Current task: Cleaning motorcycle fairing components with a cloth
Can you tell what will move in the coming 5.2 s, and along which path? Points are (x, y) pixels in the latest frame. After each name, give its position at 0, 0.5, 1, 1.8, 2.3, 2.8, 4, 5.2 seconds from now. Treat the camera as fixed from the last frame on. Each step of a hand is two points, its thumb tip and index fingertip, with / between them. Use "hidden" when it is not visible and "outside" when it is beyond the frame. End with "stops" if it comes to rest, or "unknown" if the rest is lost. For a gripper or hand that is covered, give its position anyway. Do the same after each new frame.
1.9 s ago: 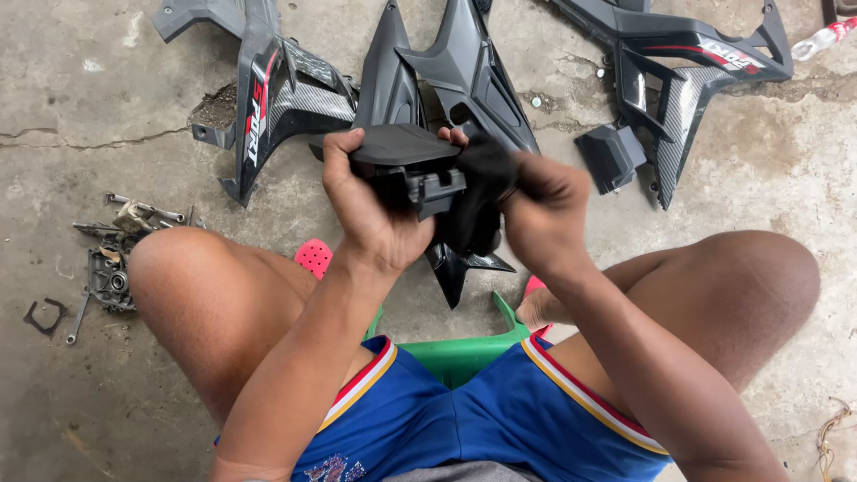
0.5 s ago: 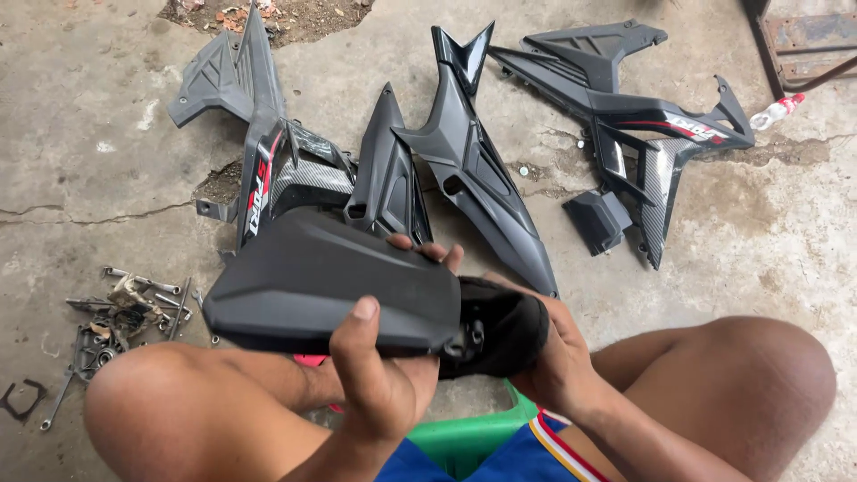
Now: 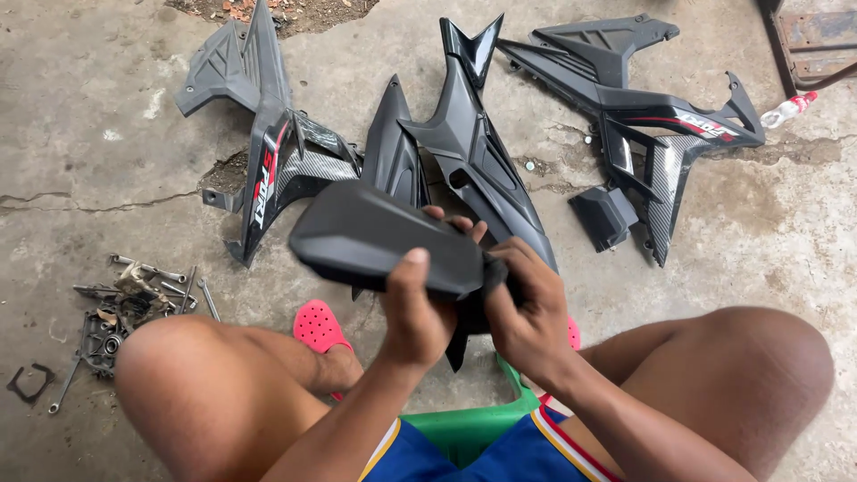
black plastic hinged cover: (386, 244) (403, 200) (396, 197) (333, 180) (442, 191) (437, 208) (480, 261) (467, 200)
black cloth: (479, 297) (468, 282) (463, 279) (474, 322) (456, 253) (434, 280) (540, 235) (582, 247)
left hand: (423, 258)/(439, 219) (406, 198)/(460, 182) (398, 200)/(449, 176) (308, 174)/(377, 144) (392, 208)/(409, 185) (399, 177)/(449, 208) (458, 239)/(516, 270) (443, 192)/(448, 178)
right hand: (494, 265)/(476, 271) (478, 227)/(487, 262) (462, 234)/(477, 272) (513, 283)/(499, 305) (457, 272)/(446, 222) (452, 292)/(434, 253) (483, 279)/(536, 203) (695, 138)/(657, 171)

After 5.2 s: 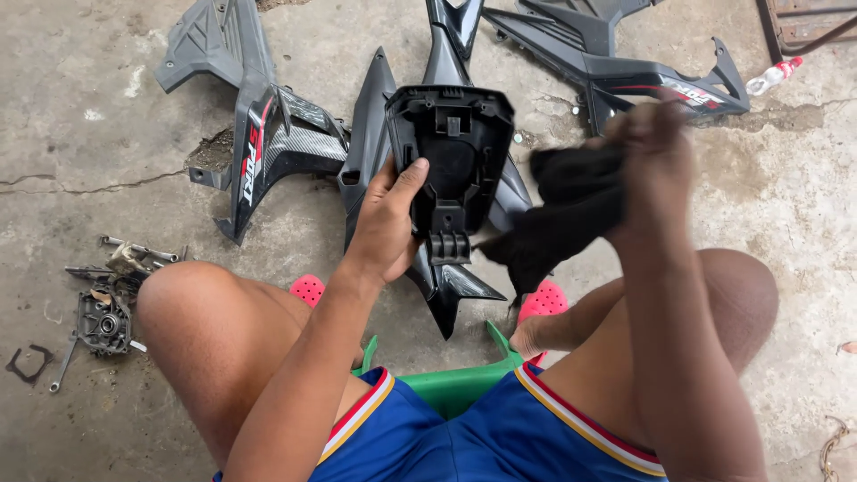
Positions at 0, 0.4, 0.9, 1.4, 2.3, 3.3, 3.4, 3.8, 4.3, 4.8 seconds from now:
black plastic hinged cover: (450, 163) (456, 151) (449, 170) (398, 146) (413, 140) (407, 154) (391, 150) (385, 145) (385, 143) (391, 144)
black cloth: (562, 208) (446, 202) (493, 182) (419, 208) (422, 202) (454, 202) (451, 176) (487, 184) (430, 189) (445, 205)
left hand: (426, 156)/(431, 142) (429, 156)/(452, 137) (393, 141)/(452, 141) (361, 143)/(406, 125) (386, 145)/(391, 129) (344, 142)/(444, 141) (327, 141)/(427, 128) (315, 152)/(380, 115) (355, 157)/(388, 122) (380, 155)/(382, 114)
right hand: (669, 95)/(633, 130) (449, 231)/(452, 185) (507, 178)/(508, 154) (422, 248)/(408, 230) (436, 246)/(436, 260) (472, 227)/(488, 247) (465, 232)/(471, 237) (513, 194)/(530, 164) (420, 244)/(418, 190) (442, 242)/(433, 208)

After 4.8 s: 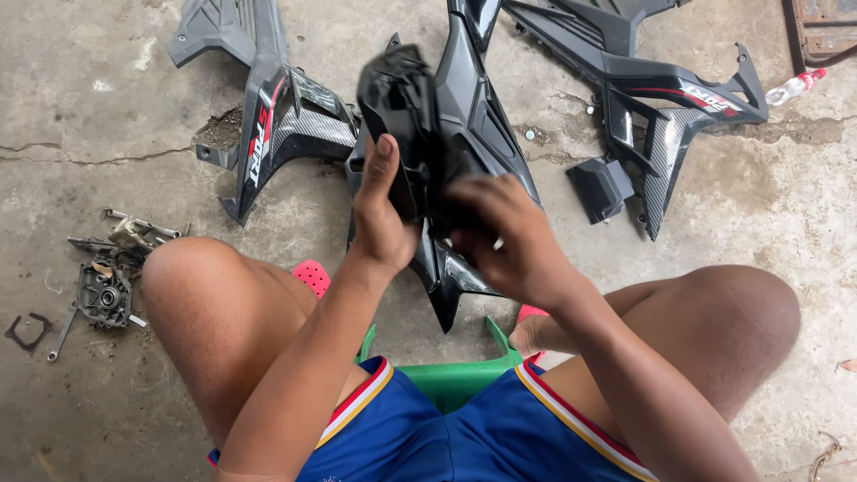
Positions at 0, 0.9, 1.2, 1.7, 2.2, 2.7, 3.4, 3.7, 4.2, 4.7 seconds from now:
black plastic hinged cover: (404, 127) (388, 153) (361, 143) (398, 160) (471, 181) (499, 142) (470, 162) (473, 158) (481, 194) (476, 204)
black cloth: (455, 194) (474, 232) (492, 202) (506, 248) (543, 198) (557, 181) (515, 152) (471, 239) (516, 186) (495, 203)
left hand: (392, 137)/(397, 96) (430, 173)/(390, 129) (349, 177)/(387, 93) (362, 213)/(406, 126) (447, 166)/(480, 173) (505, 204)/(440, 106) (478, 179)/(457, 137) (462, 170)/(450, 122) (500, 215)/(497, 144) (498, 212)/(491, 149)
right hand: (449, 232)/(443, 196) (468, 215)/(457, 181) (529, 141)/(497, 144) (502, 185)/(505, 195) (465, 203)/(492, 183) (512, 168)/(548, 145) (504, 172)/(521, 123) (481, 214)/(465, 190) (508, 164)/(525, 151) (497, 188)/(495, 168)

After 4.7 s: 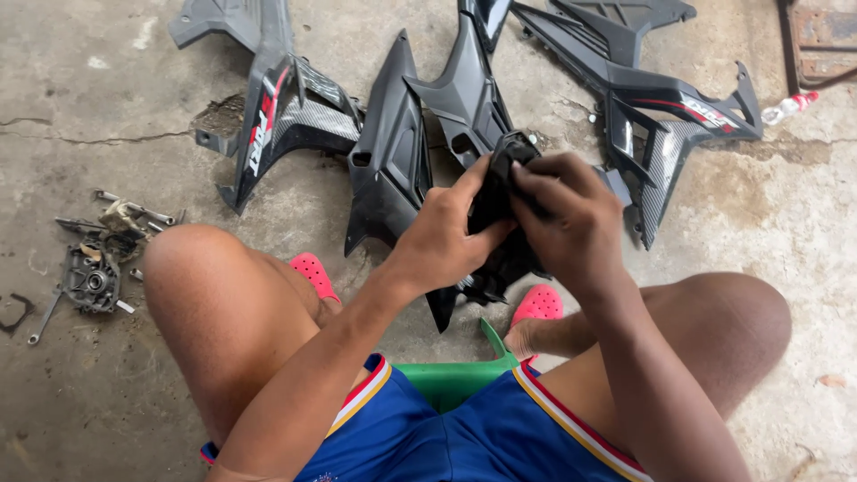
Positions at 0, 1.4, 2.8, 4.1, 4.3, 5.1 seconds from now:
black plastic hinged cover: (490, 208) (492, 191) (480, 224) (456, 168) (461, 186) (501, 187)
black cloth: (509, 208) (533, 162) (516, 160) (474, 273) (522, 195) (517, 234)
left hand: (513, 217)/(508, 154) (502, 181)/(477, 137) (492, 145)/(528, 192) (420, 118)/(461, 120) (441, 122)/(462, 117) (524, 217)/(515, 121)
right hand: (511, 192)/(512, 173) (508, 216)/(504, 161) (518, 179)/(522, 126) (453, 241)/(449, 240) (522, 156)/(515, 149) (557, 155)/(530, 151)

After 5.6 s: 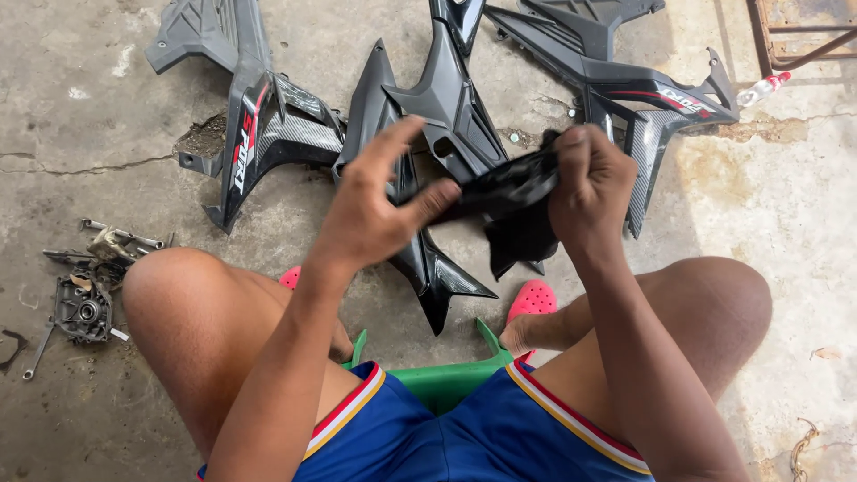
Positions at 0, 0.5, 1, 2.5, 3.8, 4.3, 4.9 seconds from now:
black plastic hinged cover: (498, 187) (394, 137) (423, 142) (439, 172) (440, 178) (421, 185) (428, 189)
black cloth: (522, 233) (456, 261) (436, 230) (489, 223) (525, 193) (450, 187) (461, 201)
left hand: (458, 193)/(424, 118) (400, 138)/(398, 126) (441, 171)/(441, 169) (435, 169)/(414, 155) (408, 225)/(430, 121) (433, 207)/(437, 187) (440, 204)/(425, 137)
right hand: (583, 128)/(555, 164) (446, 209)/(461, 211) (424, 231)/(422, 237) (491, 159)/(482, 146) (574, 136)/(564, 107) (478, 180)/(485, 172) (471, 191)/(471, 150)

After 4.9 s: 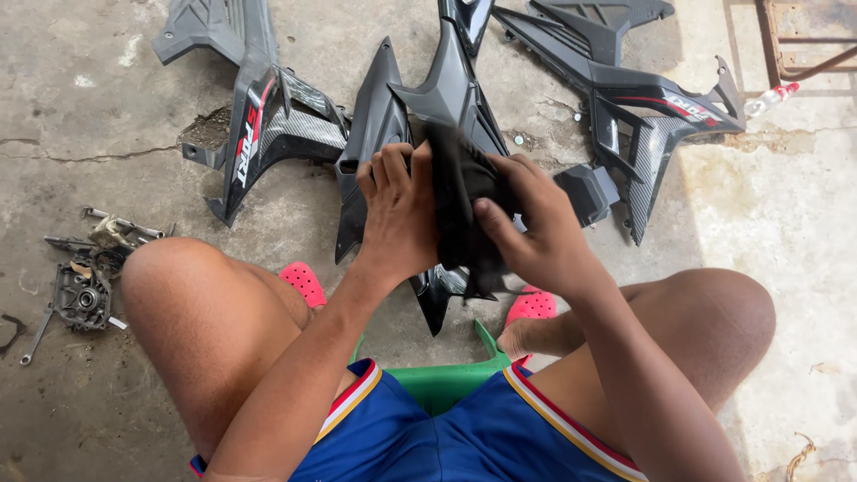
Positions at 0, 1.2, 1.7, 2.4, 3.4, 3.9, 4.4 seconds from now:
black plastic hinged cover: (435, 194) (432, 187) (429, 186) (447, 184) (424, 178) (442, 191) (463, 200)
black cloth: (469, 208) (470, 198) (458, 176) (491, 186) (466, 191) (480, 199) (494, 197)
left hand: (447, 209)/(434, 142) (457, 216)/(444, 162) (447, 207)/(419, 141) (436, 237)/(472, 175) (408, 225)/(434, 175) (427, 223)/(439, 166) (482, 251)/(466, 161)
right hand: (480, 199)/(481, 157) (491, 195)/(506, 207) (486, 177)/(472, 181) (502, 180)/(512, 192) (492, 208)/(489, 168) (512, 180)/(511, 193) (521, 163)/(536, 205)

